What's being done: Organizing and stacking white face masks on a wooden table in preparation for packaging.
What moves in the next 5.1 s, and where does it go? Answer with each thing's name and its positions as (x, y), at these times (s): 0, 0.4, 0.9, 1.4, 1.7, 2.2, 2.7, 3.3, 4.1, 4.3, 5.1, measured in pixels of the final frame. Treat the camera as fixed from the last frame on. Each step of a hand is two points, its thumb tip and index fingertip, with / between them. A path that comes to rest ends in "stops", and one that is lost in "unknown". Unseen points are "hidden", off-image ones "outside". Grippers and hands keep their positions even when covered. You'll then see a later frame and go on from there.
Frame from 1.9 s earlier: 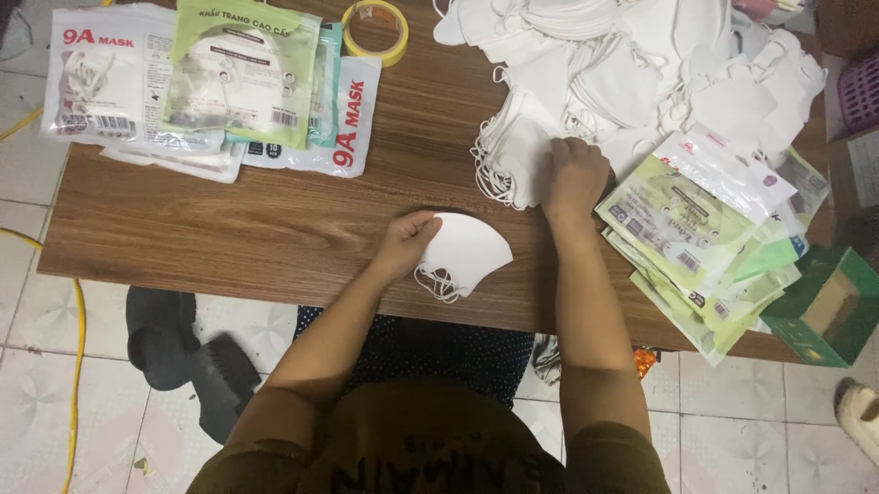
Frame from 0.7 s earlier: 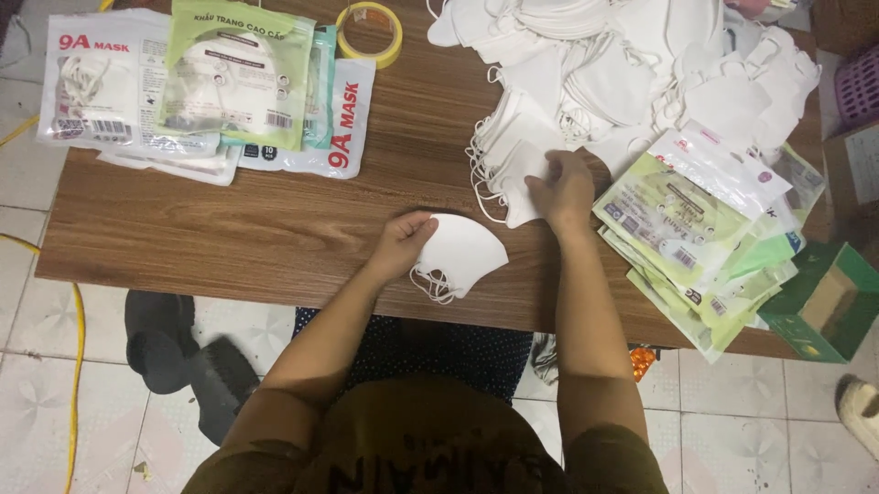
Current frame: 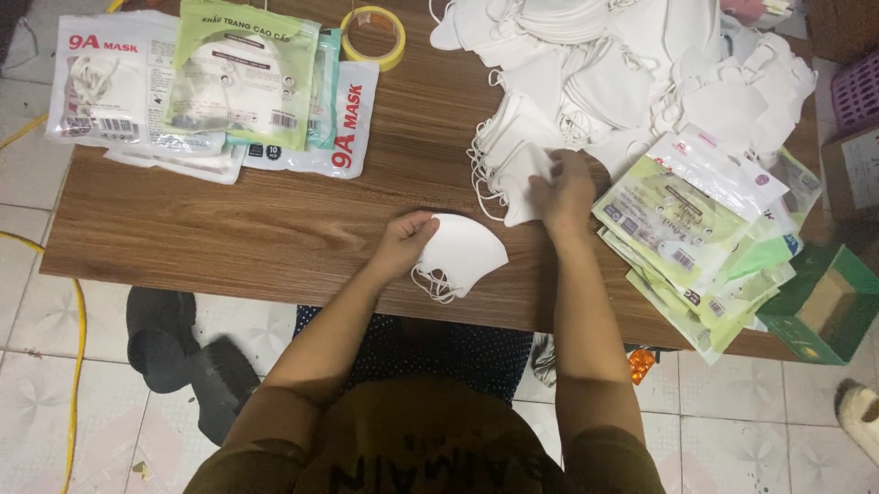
stack of white face masks: (461, 251) (448, 252) (454, 260) (454, 259) (461, 254) (460, 252) (443, 259) (452, 257) (462, 251) (462, 251) (450, 256)
white face mask: (523, 181) (505, 236) (458, 257) hidden hidden hidden hidden hidden hidden hidden hidden
white face mask: hidden hidden (531, 181) (531, 181) (531, 181) (519, 180) (468, 256) (454, 254) hidden hidden hidden
white face mask: hidden hidden hidden hidden hidden hidden hidden hidden (526, 155) (523, 154) (454, 249)
right hand: (533, 182)/(552, 157) (517, 214)/(524, 202) (460, 237)/(464, 234) (458, 236)/(464, 233) (530, 190)/(532, 186) (540, 172)/(549, 173) (476, 228)/(481, 220) (462, 226)/(469, 223) (526, 159)/(549, 140) (541, 147)/(547, 142) (463, 231)/(466, 235)

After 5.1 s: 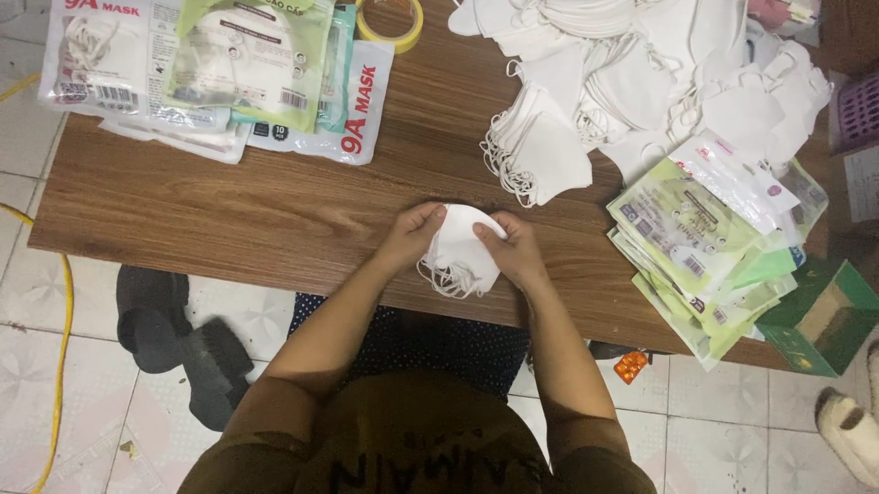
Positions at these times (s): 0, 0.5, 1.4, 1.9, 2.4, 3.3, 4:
white face mask: hidden hidden (546, 152) (545, 153) (539, 164) (468, 247) hidden
right hand: (475, 226)/(478, 231) (474, 231)/(479, 229) (560, 165)/(584, 140) (560, 165)/(576, 143) (561, 171)/(568, 161) (476, 230)/(480, 231) (465, 235)/(476, 232)

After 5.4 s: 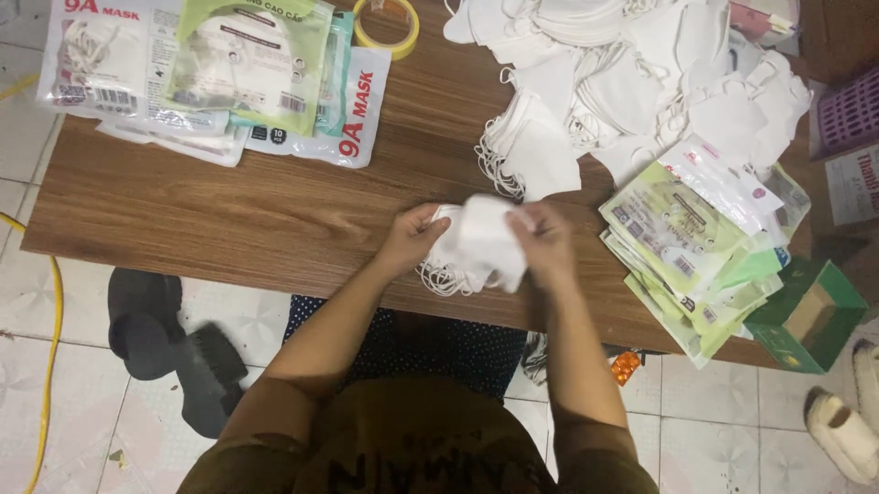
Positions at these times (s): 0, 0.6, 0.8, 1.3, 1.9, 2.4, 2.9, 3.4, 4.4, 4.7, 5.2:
stack of white face masks: (448, 251) (459, 250) (459, 249) (472, 246) (471, 240) (470, 240) (470, 243) (469, 243) (463, 243) (470, 242) (472, 238)
white face mask: (490, 242) (463, 246) hidden hidden hidden hidden hidden hidden hidden hidden hidden
white face mask: hidden (546, 162) (546, 162) (539, 162) (539, 163) (539, 165) (536, 165) (535, 165) (469, 246) hidden hidden
left hand: (445, 222)/(453, 211) (436, 213)/(452, 213) (455, 234)/(457, 207) (449, 234)/(463, 217) (451, 233)/(461, 208) (451, 232)/(461, 214) (452, 235)/(461, 217) (452, 235)/(461, 217) (449, 217)/(455, 229) (448, 218)/(456, 221) (449, 216)/(456, 215)
right hand: (506, 219)/(515, 216) (472, 228)/(488, 228) (469, 228)/(485, 229) (551, 170)/(575, 158) (561, 180)/(579, 167) (561, 181)/(578, 163) (552, 175)/(574, 158) (552, 176)/(568, 161) (481, 228)/(484, 225) (500, 206)/(506, 202) (545, 171)/(577, 145)

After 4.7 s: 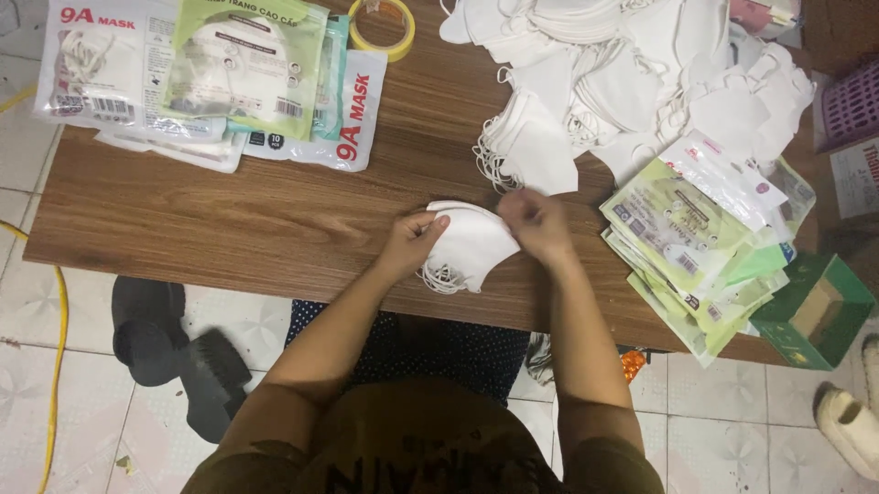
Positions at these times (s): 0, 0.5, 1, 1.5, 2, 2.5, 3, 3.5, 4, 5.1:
stack of white face masks: (468, 244) (470, 240) (457, 241) (461, 243) (465, 241) (472, 249) (468, 253) (477, 260) (476, 258) (474, 249)
bundle of white face masks: (527, 144) (527, 144) (527, 144) (527, 144) (527, 144) (535, 146) (545, 122) (580, 143) (541, 161) (541, 161)
white face mask: (543, 158) (538, 153) (514, 204) (466, 243) hidden hidden hidden hidden hidden hidden
left hand: (446, 220)/(455, 223) (447, 218)/(454, 217) (442, 214)/(447, 214) (441, 212)/(451, 224) (444, 215)/(449, 215) (443, 224)/(450, 222) (450, 229)/(456, 228) (452, 232)/(459, 233) (459, 233)/(465, 236) (452, 232)/(455, 227)
right hand: (499, 206)/(504, 202) (544, 171)/(575, 143) (543, 190)/(545, 186) (483, 228)/(487, 229) (516, 223)/(520, 215) (514, 154)/(538, 138) (494, 140)/(531, 91) (592, 158)/(621, 150) (542, 251)/(547, 230) unknown

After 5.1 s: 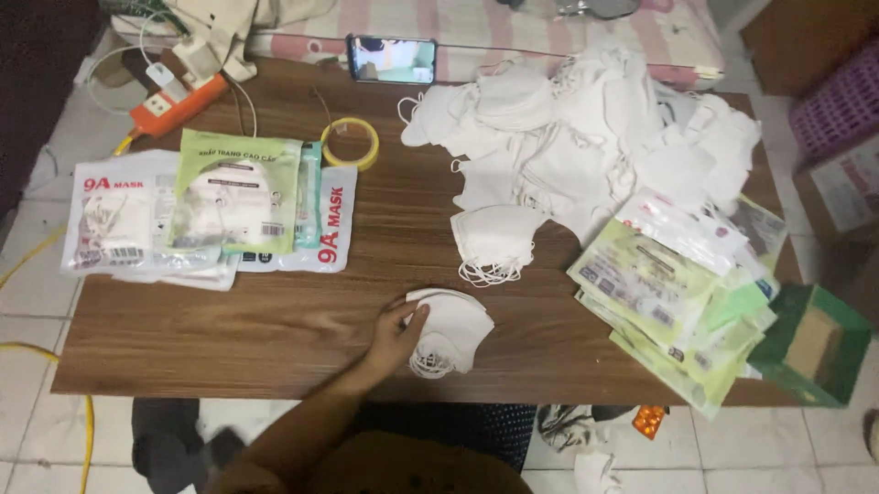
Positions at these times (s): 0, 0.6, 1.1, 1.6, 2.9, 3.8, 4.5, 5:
stack of white face masks: (449, 328) (445, 396) (432, 286) (423, 296) (427, 268) (410, 254) stops
bundle of white face masks: (494, 239) (494, 239) (494, 239) (482, 241) (491, 268) stops
white face mask: hidden hidden hidden hidden hidden (494, 277) (483, 299) (428, 322)
left hand: (426, 314)/(429, 309) (425, 370)/(425, 371) (409, 268)/(404, 266) (397, 279)/(402, 274) (407, 248)/(411, 243) (371, 274)/(381, 272) (375, 275)/(382, 274) (385, 284)/(399, 283)

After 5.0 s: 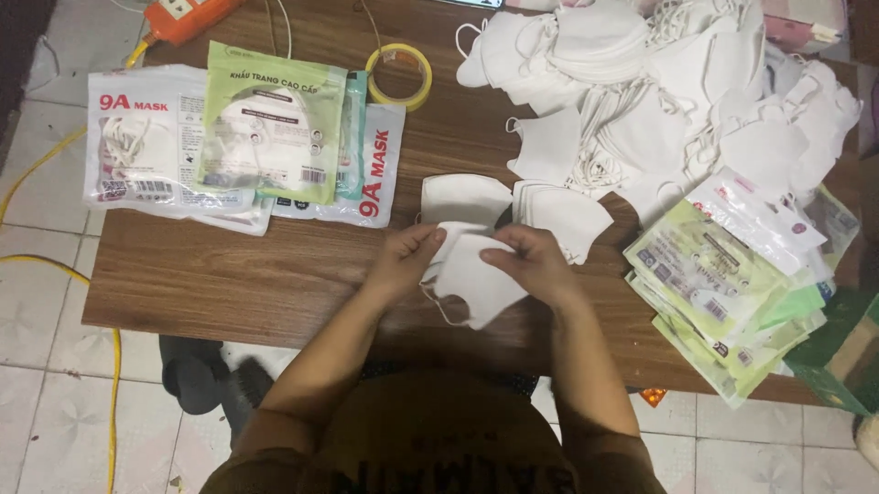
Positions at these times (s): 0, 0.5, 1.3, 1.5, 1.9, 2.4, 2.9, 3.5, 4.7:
small stack of white face masks: (446, 254) (461, 273) (451, 248) (457, 250) (455, 245) (451, 273) (455, 296) (456, 293) (482, 255)
white face mask: hidden hidden (557, 224) (557, 228) (558, 233) (533, 296) (463, 299) hidden hidden
left hand: (438, 233)/(451, 233) (444, 249)/(451, 238) (408, 222)/(421, 216) (411, 220)/(423, 215) (413, 218)/(424, 213) (418, 246)/(427, 239) (428, 257)/(442, 253) (430, 262)/(444, 257) (456, 230)/(464, 220)
right hand: (488, 259)/(490, 250) (476, 251)/(478, 243) (561, 226)/(578, 197) (563, 227)/(575, 199) (564, 236)/(568, 212) (546, 291)/(553, 255) (464, 286)/(467, 271) (455, 279)/(461, 266) (568, 224)/(586, 198)

